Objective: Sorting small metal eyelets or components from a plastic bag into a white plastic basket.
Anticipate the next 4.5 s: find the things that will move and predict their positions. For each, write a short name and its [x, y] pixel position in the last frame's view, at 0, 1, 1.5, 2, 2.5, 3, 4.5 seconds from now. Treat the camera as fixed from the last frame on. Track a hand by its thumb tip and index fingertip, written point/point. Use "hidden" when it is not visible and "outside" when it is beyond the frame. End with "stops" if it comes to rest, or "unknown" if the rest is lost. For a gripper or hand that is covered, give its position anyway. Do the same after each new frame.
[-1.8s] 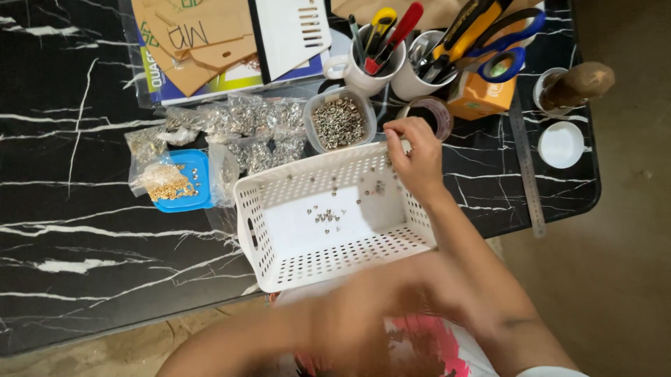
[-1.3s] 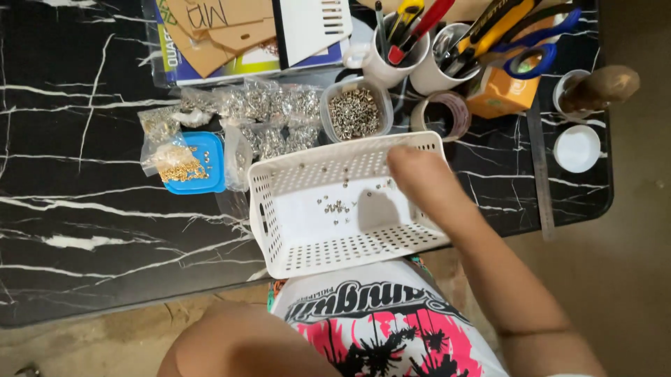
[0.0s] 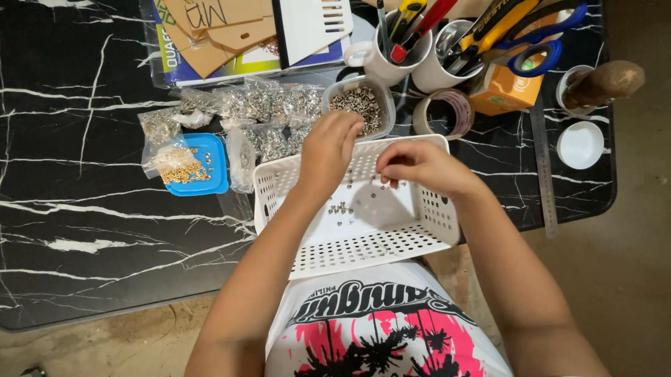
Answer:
left hand: [360, 126]/[357, 120] [358, 179]/[354, 179] [384, 172]/[387, 169] [372, 149]/[374, 144] [349, 101]/[350, 95] [375, 178]/[382, 168] [344, 176]/[345, 170]
right hand: [386, 173]/[381, 171] [381, 95]/[380, 95] [425, 89]/[413, 96] [441, 115]/[434, 125] [442, 120]/[432, 127] [440, 118]/[429, 125] [398, 181]/[393, 177]

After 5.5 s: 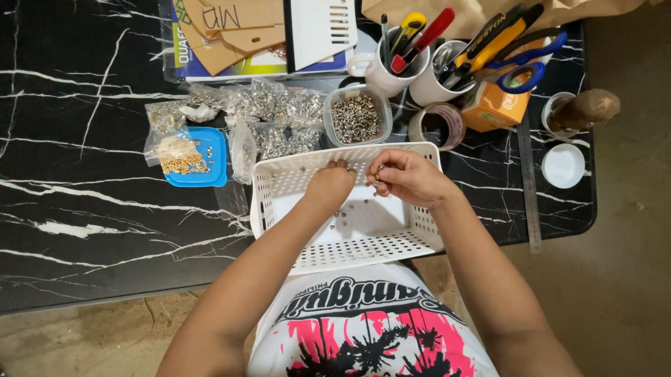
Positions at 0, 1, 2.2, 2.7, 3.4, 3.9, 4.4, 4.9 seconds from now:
pinch of small metal eyelets: hidden hidden hidden [387, 144] [284, 155] [257, 172] hidden hidden
left hand: [343, 181]/[344, 179] [347, 165]/[357, 163] [381, 157]/[379, 148] [352, 103]/[349, 97] [255, 133]/[295, 120] [241, 180]/[255, 143] [208, 172]/[206, 175] [212, 155]/[206, 164]
right hand: [382, 173]/[376, 171] [383, 110]/[377, 121] [398, 121]/[352, 116] [405, 125]/[383, 108] [374, 107]/[343, 98] [316, 130]/[302, 119] [269, 151]/[266, 143] [222, 183]/[222, 177]

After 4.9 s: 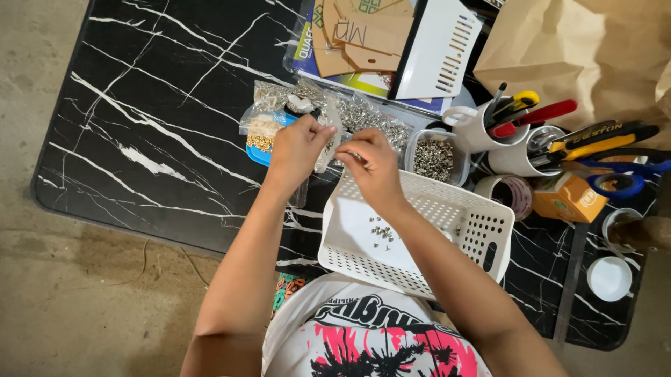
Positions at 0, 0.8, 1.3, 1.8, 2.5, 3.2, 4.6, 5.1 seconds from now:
small clear plastic bag: [329, 138] [331, 136] [342, 122] [350, 122] [352, 129] [360, 147] stops
left hand: [333, 131]/[321, 137] [321, 130]/[325, 127] [355, 142]/[354, 135] [356, 147]/[358, 136] [352, 137]/[353, 127] [412, 217]/[418, 210] [393, 215]/[395, 213] [398, 227]/[399, 227]
right hand: [336, 157]/[338, 152] [344, 144]/[344, 134] [360, 149]/[357, 137] [369, 150]/[360, 137] [372, 148]/[363, 136] [463, 214]/[461, 211] [407, 236]/[406, 230] [420, 226]/[425, 222]

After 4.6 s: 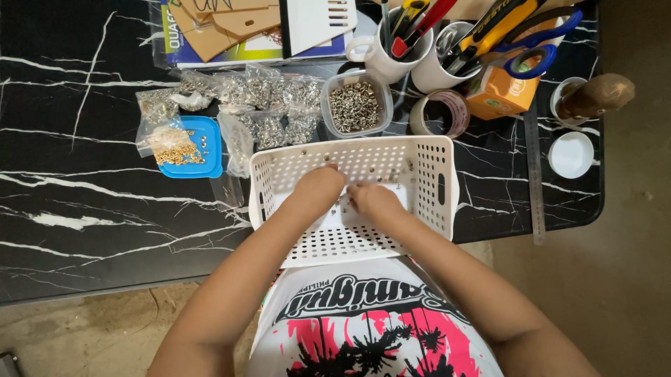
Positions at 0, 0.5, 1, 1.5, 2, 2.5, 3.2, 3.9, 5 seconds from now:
left hand: [331, 187]/[335, 184] [342, 197]/[344, 196] [330, 191]/[339, 186] [330, 177]/[333, 174] [348, 171]/[345, 168] [354, 171]/[353, 166] [339, 159]/[340, 152] [328, 156]/[335, 148] [319, 187]/[319, 183]
right hand: [354, 203]/[353, 196] [358, 191]/[362, 185] [358, 202]/[350, 195] [351, 214]/[347, 206] [353, 196]/[355, 195] [363, 168]/[358, 165] [397, 90]/[387, 87] [392, 87]/[382, 78] [337, 200]/[340, 198]

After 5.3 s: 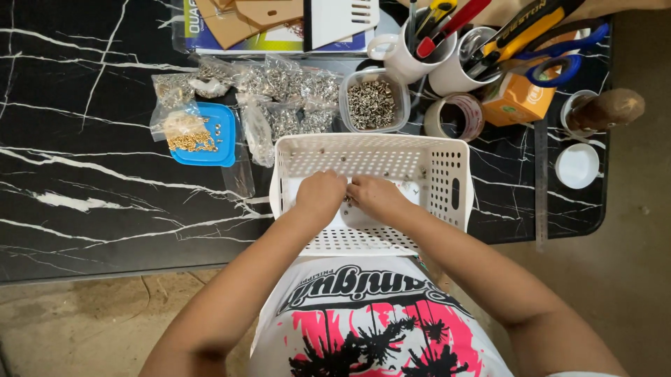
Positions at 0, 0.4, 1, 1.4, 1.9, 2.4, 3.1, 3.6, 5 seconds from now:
left hand: [334, 191]/[336, 189] [337, 192]/[338, 190] [332, 197]/[333, 195] [345, 184]/[342, 186] [342, 151]/[346, 156] [337, 149]/[350, 155] [338, 167]/[342, 151] [341, 164]/[343, 154] [331, 166]/[346, 161]
right hand: [353, 203]/[351, 193] [359, 188]/[358, 180] [409, 101]/[413, 100] [405, 101]/[404, 92] [352, 167]/[351, 152] [402, 104]/[399, 93] [392, 172]/[390, 168] [387, 175]/[388, 173] [344, 181]/[338, 165]

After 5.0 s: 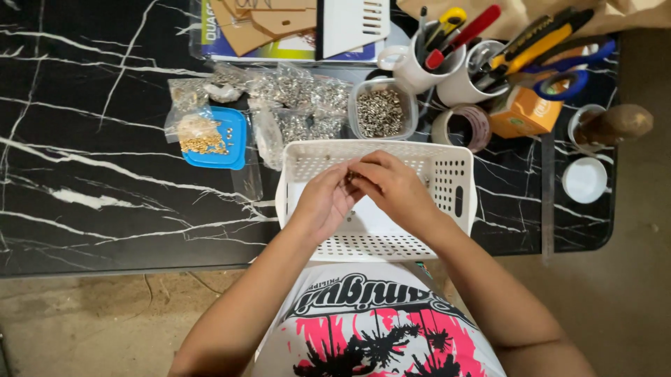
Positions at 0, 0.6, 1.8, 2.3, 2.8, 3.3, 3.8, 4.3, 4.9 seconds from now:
small clear plastic bag: [267, 138] [267, 138] [268, 139] [260, 134] [254, 135] [243, 143] [245, 146] [262, 140] [253, 145]
left hand: [342, 168]/[357, 164] [348, 180]/[328, 147] [267, 164]/[262, 163] [269, 165]/[262, 163] [264, 162]/[259, 162] [260, 162]/[257, 162] [261, 163]/[257, 161] [268, 165]/[263, 159] [260, 161]/[250, 163]
right hand: [356, 182]/[350, 167] [343, 165]/[340, 154] [277, 169]/[276, 162] [273, 160]/[270, 150] [276, 155]/[266, 143] [267, 159]/[260, 144] [271, 148]/[264, 142] [338, 154]/[329, 150] [358, 200]/[351, 193]

